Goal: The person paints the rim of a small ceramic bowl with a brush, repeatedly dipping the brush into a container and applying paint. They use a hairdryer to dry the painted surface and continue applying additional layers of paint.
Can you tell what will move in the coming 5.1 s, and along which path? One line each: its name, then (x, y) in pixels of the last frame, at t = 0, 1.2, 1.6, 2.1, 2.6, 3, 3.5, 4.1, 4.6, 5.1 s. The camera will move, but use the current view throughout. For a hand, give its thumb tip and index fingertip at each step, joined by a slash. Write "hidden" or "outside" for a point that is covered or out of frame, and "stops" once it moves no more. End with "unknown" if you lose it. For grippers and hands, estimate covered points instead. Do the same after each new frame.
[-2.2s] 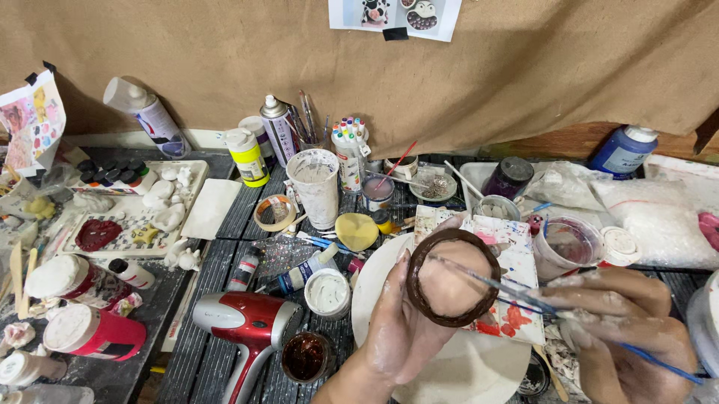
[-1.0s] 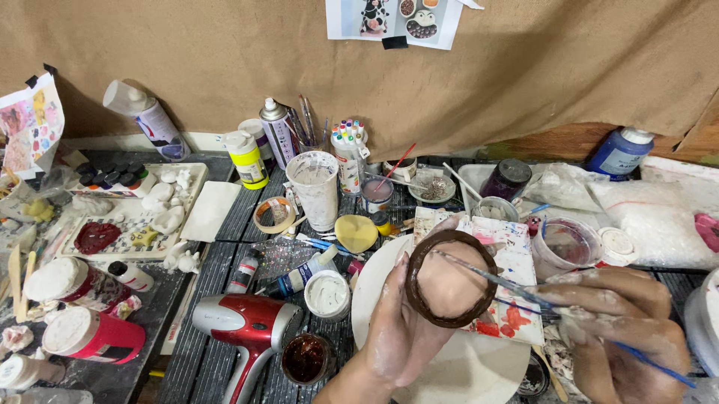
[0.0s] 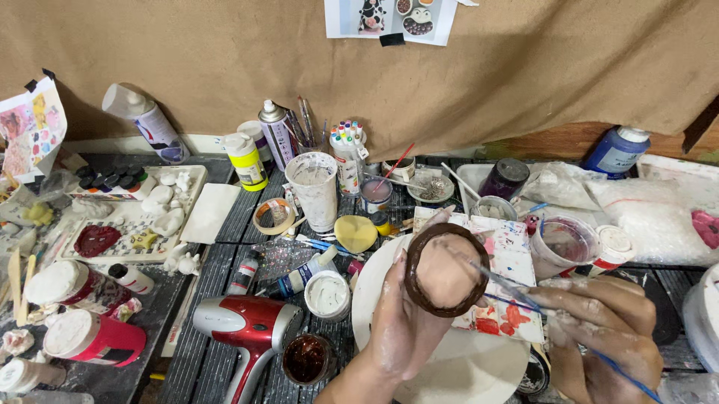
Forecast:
small pink bowl with brown rim: (447, 269) (445, 265) (404, 250) (347, 244) (354, 245) (356, 245) (361, 245) (407, 263) (425, 275) (424, 276)
fine-tipped blue paintbrush: (556, 320) (542, 315) (608, 291) (471, 269) (474, 261) (466, 254) (497, 243) (554, 320) (520, 316) (511, 322)
left hand: (399, 257)/(444, 226) (402, 253)/(445, 224) (357, 245)/(394, 203) (301, 255)/(320, 206) (310, 256)/(333, 213) (310, 256)/(340, 216) (317, 256)/(346, 216) (361, 274)/(388, 222) (374, 290)/(401, 226) (372, 295)/(399, 232)
right hand: (562, 314)/(589, 326) (550, 310)/(571, 315) (608, 299)/(614, 302) (478, 280)/(476, 266) (477, 269)/(473, 257) (472, 263)/(468, 252) (504, 241)/(504, 240) (586, 329)/(593, 336) (533, 321)/(557, 331) (532, 334)/(552, 342)

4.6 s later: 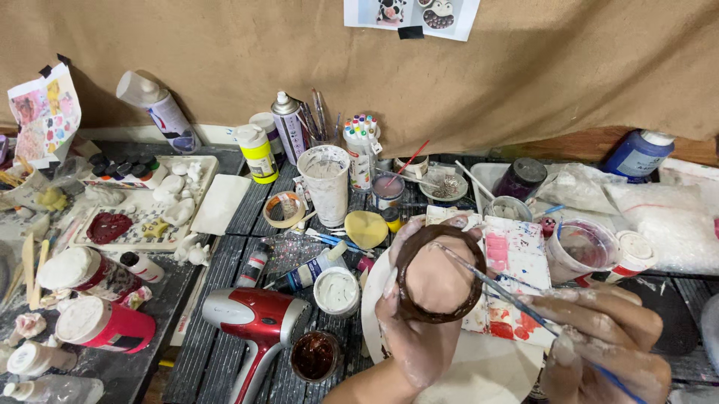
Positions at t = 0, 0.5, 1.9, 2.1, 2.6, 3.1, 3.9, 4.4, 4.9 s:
small pink bowl with brown rim: (440, 274) (439, 275) (390, 249) (344, 285) (367, 353) (361, 353) (356, 351) (357, 347) (350, 348)
fine-tipped blue paintbrush: (539, 320) (528, 327) (666, 312) (664, 332) (599, 243) (631, 228) (589, 238) (568, 230) (568, 230)
blue paintbrush with broad brown tip: (497, 296) (497, 296) (497, 296) (497, 296) (497, 296) (497, 296) (497, 296) (497, 296) (476, 292)
left hand: (388, 287)/(416, 223) (385, 292)/(414, 229) (334, 247)/(374, 193) (292, 292)/(319, 236) (334, 351)/(353, 312) (327, 343)/(348, 312) (322, 343)/(345, 311) (323, 340)/(345, 307) (315, 338)/(342, 307)
right hand: (553, 326)/(579, 338) (551, 339)/(572, 348) (700, 350)/(686, 353) (689, 364)/(679, 368) (591, 257)/(593, 248) (614, 229)/(622, 225) (589, 244)/(592, 236) (599, 234)/(605, 211) (501, 307)/(496, 290)

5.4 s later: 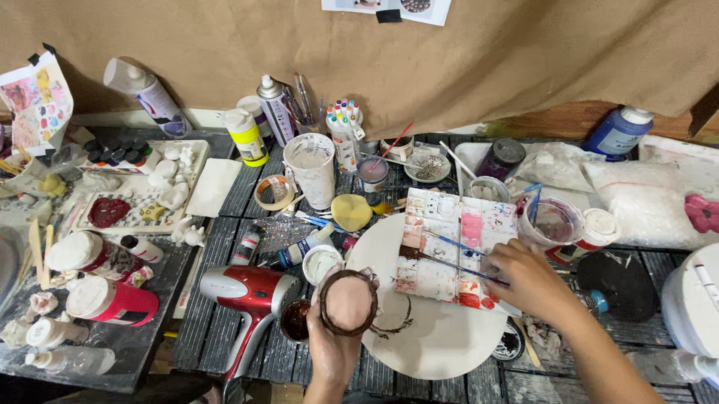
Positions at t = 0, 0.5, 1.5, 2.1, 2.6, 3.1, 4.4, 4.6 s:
small pink bowl with brown rim: (348, 302) (359, 261) (359, 263) (357, 267) (355, 270) (356, 287) (425, 307) (438, 304)
blue paintbrush with broad brown tip: (461, 268) (470, 260) (467, 258) (468, 260) (468, 264) (472, 269) (604, 320) (580, 320)
left hand: (316, 295)/(339, 267) (330, 253)/(351, 226) (331, 259)/(350, 234) (330, 262)/(349, 237) (328, 266)/(349, 241) (326, 278)/(348, 250) (381, 288)/(431, 272) (394, 286)/(443, 270)
right hand: (488, 287)/(484, 269) (500, 272)/(497, 257) (500, 268)/(495, 255) (499, 267)/(492, 263) (499, 276)/(498, 265) (503, 284)/(497, 268) (653, 330)/(631, 334) (632, 341)/(633, 340)

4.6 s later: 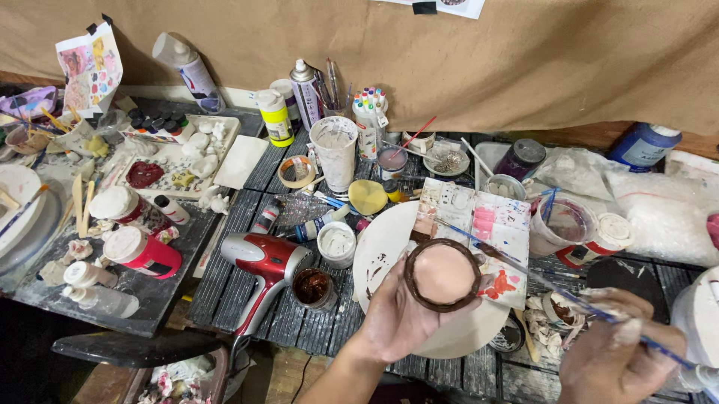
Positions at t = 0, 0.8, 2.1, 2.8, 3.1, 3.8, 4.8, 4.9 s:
small pink bowl with brown rim: (443, 275) (445, 261) (437, 253) (438, 250) (440, 253) (439, 254) (448, 259) (447, 258)
blue paintbrush with broad brown tip: (579, 301) (543, 282) (574, 321) (554, 317) (562, 320) (569, 320) (512, 313) (512, 315)
left hand: (402, 255)/(450, 245) (405, 243)/(452, 233) (396, 245)/(434, 225) (395, 242)/(434, 220) (397, 241)/(439, 226) (397, 243)/(439, 227) (408, 243)/(451, 232) (408, 244)/(451, 232)
right hand: (627, 323)/(629, 323) (571, 289)/(583, 298) (653, 352)/(650, 345) (623, 353)/(621, 349) (616, 347)/(621, 348) (623, 342)/(627, 344) (543, 324)/(561, 325) (540, 321)/(554, 322)

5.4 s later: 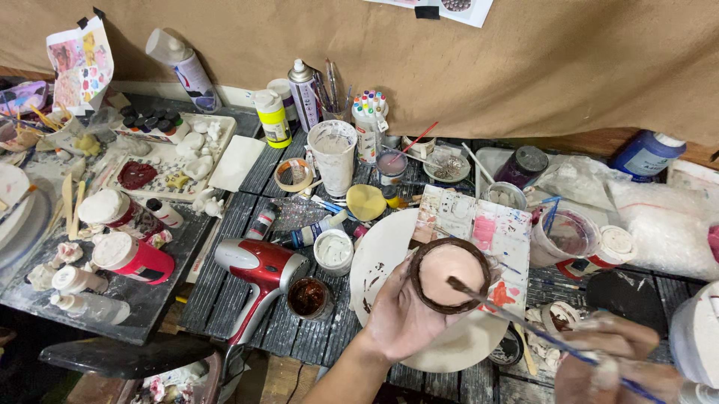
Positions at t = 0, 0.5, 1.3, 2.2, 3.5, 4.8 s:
small pink bowl with brown rim: (449, 275) (450, 276) (435, 267) (435, 267) (447, 271) (451, 275)
blue paintbrush with broad brown tip: (550, 340) (642, 349) (586, 344) (587, 326) (550, 267) (542, 265)
left hand: (409, 259)/(451, 246) (414, 255)/(461, 244) (397, 270)/(429, 236) (396, 257)/(433, 235) (417, 254)/(457, 248) (419, 255)/(462, 254)
right hand: (615, 364)/(623, 359) (661, 375)/(650, 354) (649, 370)/(616, 346) (643, 353)/(645, 357) (572, 267)/(582, 274) (552, 262)/(555, 260)

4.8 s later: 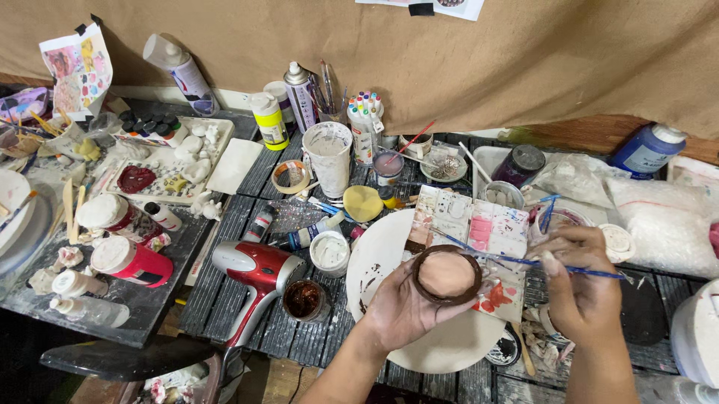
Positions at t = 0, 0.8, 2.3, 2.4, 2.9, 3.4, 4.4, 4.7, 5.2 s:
small pink bowl with brown rim: (446, 275) (442, 271) (399, 256) (398, 258) (385, 259) (354, 265) (191, 284) (185, 286) (105, 322)
blue paintbrush with broad brown tip: (536, 264) (556, 267) (617, 303) (610, 306) (615, 344) (488, 289) (435, 290) stops
red and silver hairdryer: (261, 267) (261, 267) (261, 267) (261, 267) (261, 267) (261, 267) (261, 267) (259, 277) (236, 259)
left hand: (414, 255)/(456, 254) (412, 254)/(451, 249) (367, 252)/(400, 230) (366, 254)/(400, 231) (354, 253)/(388, 233) (326, 265)/(349, 244) (153, 296)/(178, 260) (150, 295)/(174, 263) (54, 339)/(91, 295)
right hand: (546, 260)/(549, 259) (572, 263)/(575, 267) (653, 333)/(649, 333) (657, 340)/(645, 337) (625, 352)/(619, 355) (513, 310)/(515, 300) (241, 375)/(243, 327) (228, 337)/(235, 306) (231, 322)/(235, 300)

